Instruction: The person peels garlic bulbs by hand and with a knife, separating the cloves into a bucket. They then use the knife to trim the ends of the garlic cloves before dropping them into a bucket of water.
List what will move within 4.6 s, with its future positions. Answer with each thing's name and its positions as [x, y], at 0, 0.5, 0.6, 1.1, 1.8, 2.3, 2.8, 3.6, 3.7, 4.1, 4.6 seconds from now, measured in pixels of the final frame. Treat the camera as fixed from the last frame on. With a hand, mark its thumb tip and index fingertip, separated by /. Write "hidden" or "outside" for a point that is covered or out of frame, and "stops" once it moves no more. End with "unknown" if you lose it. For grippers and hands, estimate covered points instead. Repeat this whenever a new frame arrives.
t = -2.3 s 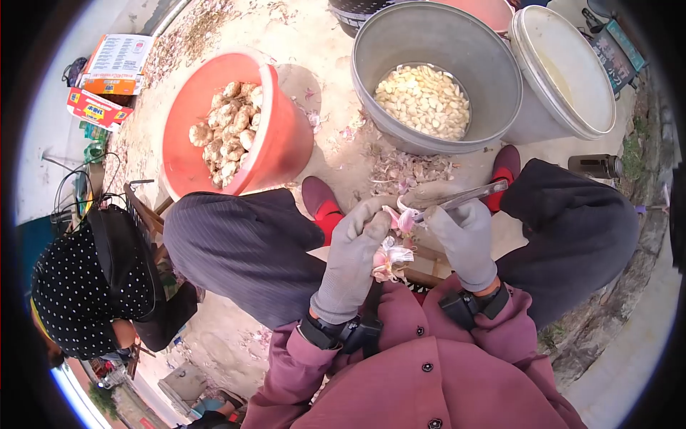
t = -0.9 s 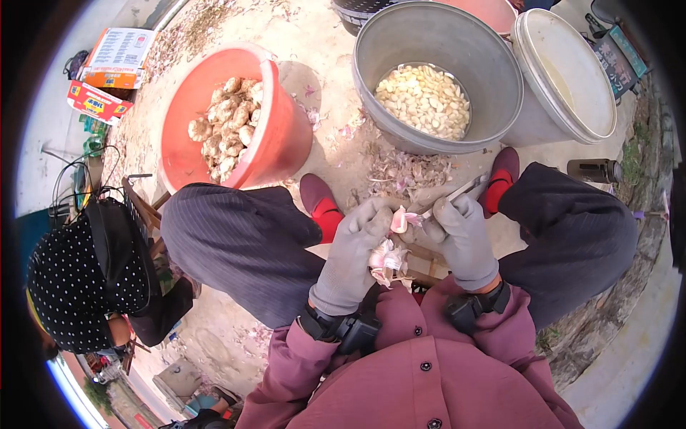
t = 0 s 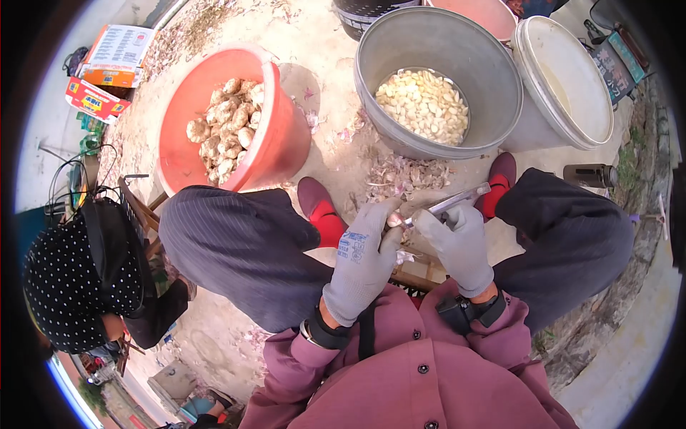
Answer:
metal tweezer-style peeling knife: [450, 203] [455, 195] [458, 194] [466, 191] [449, 198] [452, 197] [466, 199] [467, 197] [475, 187] [446, 190] [453, 190]
opened garlic bulb with pink skin: [403, 257] [410, 260] [408, 260] [388, 260] [388, 263] [385, 261] [380, 255] [397, 262] [398, 262] [424, 166] [401, 216]
plump garlic clove: [396, 220] [411, 216] [408, 216] [392, 216] [400, 221] [397, 222] [385, 215] [412, 228] [409, 227] [445, 105] hidden
slender garlic clove: hidden [388, 226] [385, 226] [370, 226] [375, 227] [369, 225] [362, 222] [387, 226] [385, 225] [393, 204] [404, 171]
left hand: [395, 230]/[397, 203] [408, 230]/[409, 207] [410, 227]/[412, 211] [393, 218]/[394, 210] [395, 226]/[396, 216] [390, 222]/[397, 216] [383, 213]/[390, 204] [409, 224]/[412, 216] [405, 222]/[412, 216] [434, 101]/[443, 90] [426, 190]/[426, 164]
right hand: [420, 216]/[418, 216] [438, 203]/[428, 203] [435, 203]/[427, 200] [441, 191]/[436, 189] [431, 202]/[421, 199] [432, 204]/[417, 207] [432, 211]/[427, 204] [440, 200]/[433, 192] [448, 191]/[442, 185] [423, 203]/[425, 210] [436, 194]/[426, 196]

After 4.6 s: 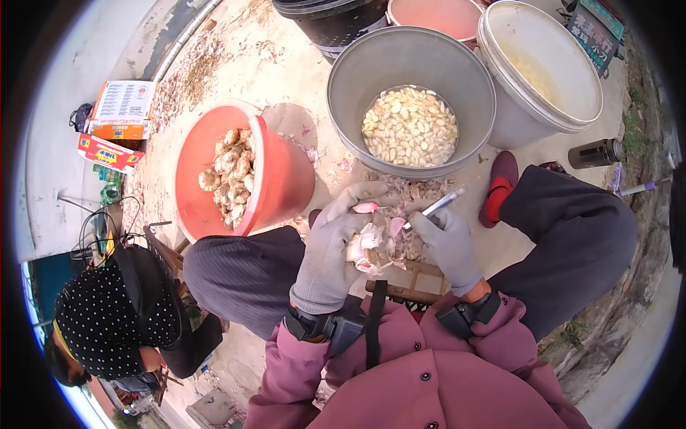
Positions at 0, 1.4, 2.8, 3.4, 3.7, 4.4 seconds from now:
metal tweezer-style peeling knife: [433, 209] [422, 225] [417, 225] [430, 219] [416, 225] [411, 231]
opened garlic bulb with pink skin: [367, 248] [374, 286] [372, 289] [370, 283] [380, 285] [373, 289]
slender garlic clove: [364, 207] [377, 247] [377, 252] [365, 240] stops
left hand: [384, 222]/[387, 195] [365, 241]/[374, 242] [365, 245]/[373, 244] [363, 240]/[372, 240] [374, 245]/[378, 235] [361, 240]/[372, 234]
right hand: [415, 216]/[409, 218] [401, 235]/[394, 221] [400, 238]/[393, 225] [408, 228]/[401, 219] [399, 232]/[392, 225] [387, 245]/[386, 232]

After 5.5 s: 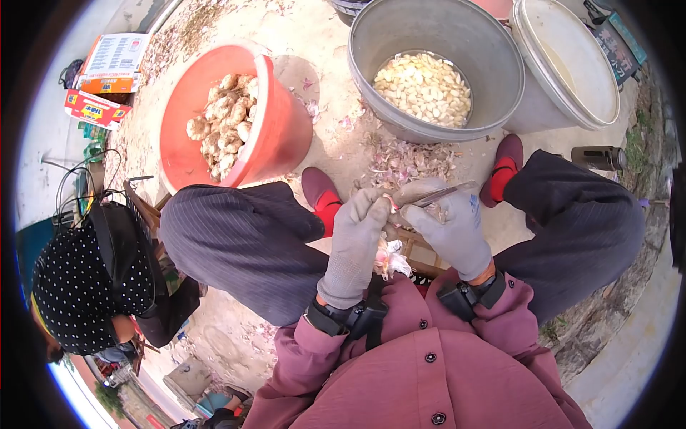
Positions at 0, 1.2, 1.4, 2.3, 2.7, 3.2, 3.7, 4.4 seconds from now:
metal tweezer-style peeling knife: [433, 196] [450, 178] [451, 178] [472, 169] [478, 168] [498, 156] [494, 41] [416, 65]
opened garlic bulb with pink skin: [389, 257] [397, 254] [390, 251] [422, 239] [424, 221] [423, 200] [422, 185] [414, 174]
slender garlic clove: [388, 203] [405, 201] [406, 206] [419, 188] [423, 163] [429, 148] [432, 141] hidden
left hand: [384, 200]/[395, 204] [399, 205]/[402, 198] [399, 209]/[401, 203] [419, 193]/[420, 178] [420, 170]/[425, 154] [428, 148]/[436, 145] [429, 144]/[439, 139] [420, 149]/[427, 138]
right hand: [409, 209]/[406, 196] [431, 189]/[421, 182] [433, 189]/[425, 187] [452, 178]/[443, 173] [478, 175]/[462, 171] [475, 163]/[460, 159] [492, 38]/[480, 35] [414, 59]/[419, 59]

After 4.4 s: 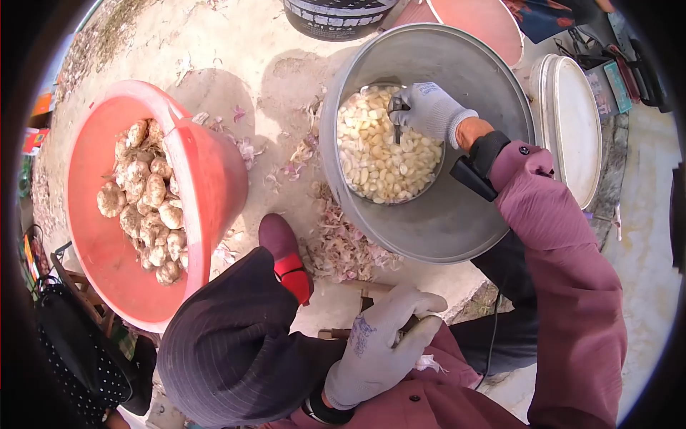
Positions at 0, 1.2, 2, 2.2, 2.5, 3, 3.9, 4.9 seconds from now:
metal tweezer-style peeling knife: [398, 120] [506, 91] [437, 90] [405, 104] [404, 102] [480, 109] [604, 146] [398, 115]
opened garlic bulb with pink skin: [427, 364] [419, 347] [426, 341] [424, 341] [421, 333] [421, 333] [425, 334] [417, 335]
left hand: [428, 323]/[437, 308] [422, 309]/[425, 292] [426, 307]/[430, 289] [424, 307]/[429, 290] [423, 302]/[427, 285] [423, 302]/[426, 285] [425, 303]/[427, 285] [415, 305]/[421, 286]
right hand: [397, 114]/[402, 112] [516, 80]/[507, 83] [438, 83]/[437, 80] [404, 96]/[408, 90] [396, 105]/[400, 100] [408, 98]/[411, 99] [622, 148]/[616, 141] [402, 101]/[407, 105]

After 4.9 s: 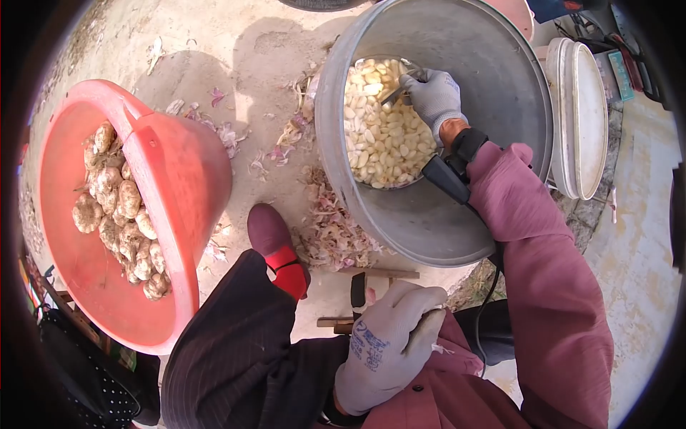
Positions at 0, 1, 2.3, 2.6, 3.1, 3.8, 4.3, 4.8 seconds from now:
metal tweezer-style peeling knife: [399, 91] [627, 149] [418, 123] [409, 125] [411, 128] [634, 162] [622, 265] hidden
opened garlic bulb with pink skin: [437, 349] [446, 346] [438, 351] [435, 349] [437, 348] [456, 357] [479, 364] [421, 316]
left hand: [433, 316]/[440, 296] [440, 312]/[445, 295] [438, 319]/[442, 300] [437, 317]/[438, 298] [431, 313]/[438, 297] [465, 323]/[467, 311] [496, 332]/[498, 320] [426, 282]/[423, 272]
right hand: [403, 76]/[408, 81] [646, 162]/[643, 149] [413, 109]/[425, 112] [406, 112]/[418, 113] [409, 112]/[416, 112] [650, 172]/[642, 160] [643, 253]/[631, 242] [492, 167]/[480, 159]

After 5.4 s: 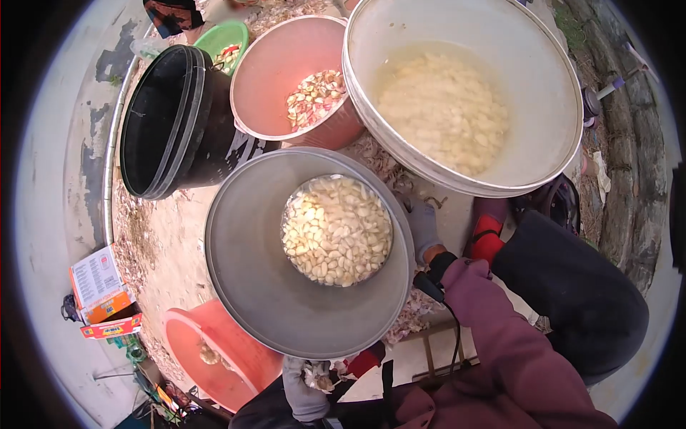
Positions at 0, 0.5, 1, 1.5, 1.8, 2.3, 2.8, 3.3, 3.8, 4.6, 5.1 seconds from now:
metal tweezer-style peeling knife: hidden hidden hidden hidden hidden [441, 310] [448, 342] hidden [411, 421] outside [383, 423]
opened garlic bulb with pink skin: [322, 375] [322, 375] [322, 375] [323, 375] [341, 383] [399, 419] [393, 426] outside outside outside [359, 422]
slender garlic clove: hidden hidden hidden hidden hidden [393, 400] [378, 407] outside [397, 416] outside hidden
peeled garlic clove: hidden hidden hidden hidden hidden [429, 294] [444, 328] [607, 393] hidden hidden hidden
left hand: [302, 356]/[311, 351] [306, 362]/[310, 356] [306, 365]/[312, 357] [297, 357]/[308, 348] [315, 365]/[324, 352] [384, 401]/[396, 389] [383, 413]/[386, 396] outside/[382, 426] [388, 421]/[401, 413] outside/[308, 416] [363, 427]/[339, 409]
right hand: [394, 203]/[397, 200] [363, 150]/[363, 132] [347, 152]/[362, 125] [392, 192]/[394, 182] [429, 232]/[425, 228] [429, 283]/[412, 284] [438, 336]/[437, 323] unknown

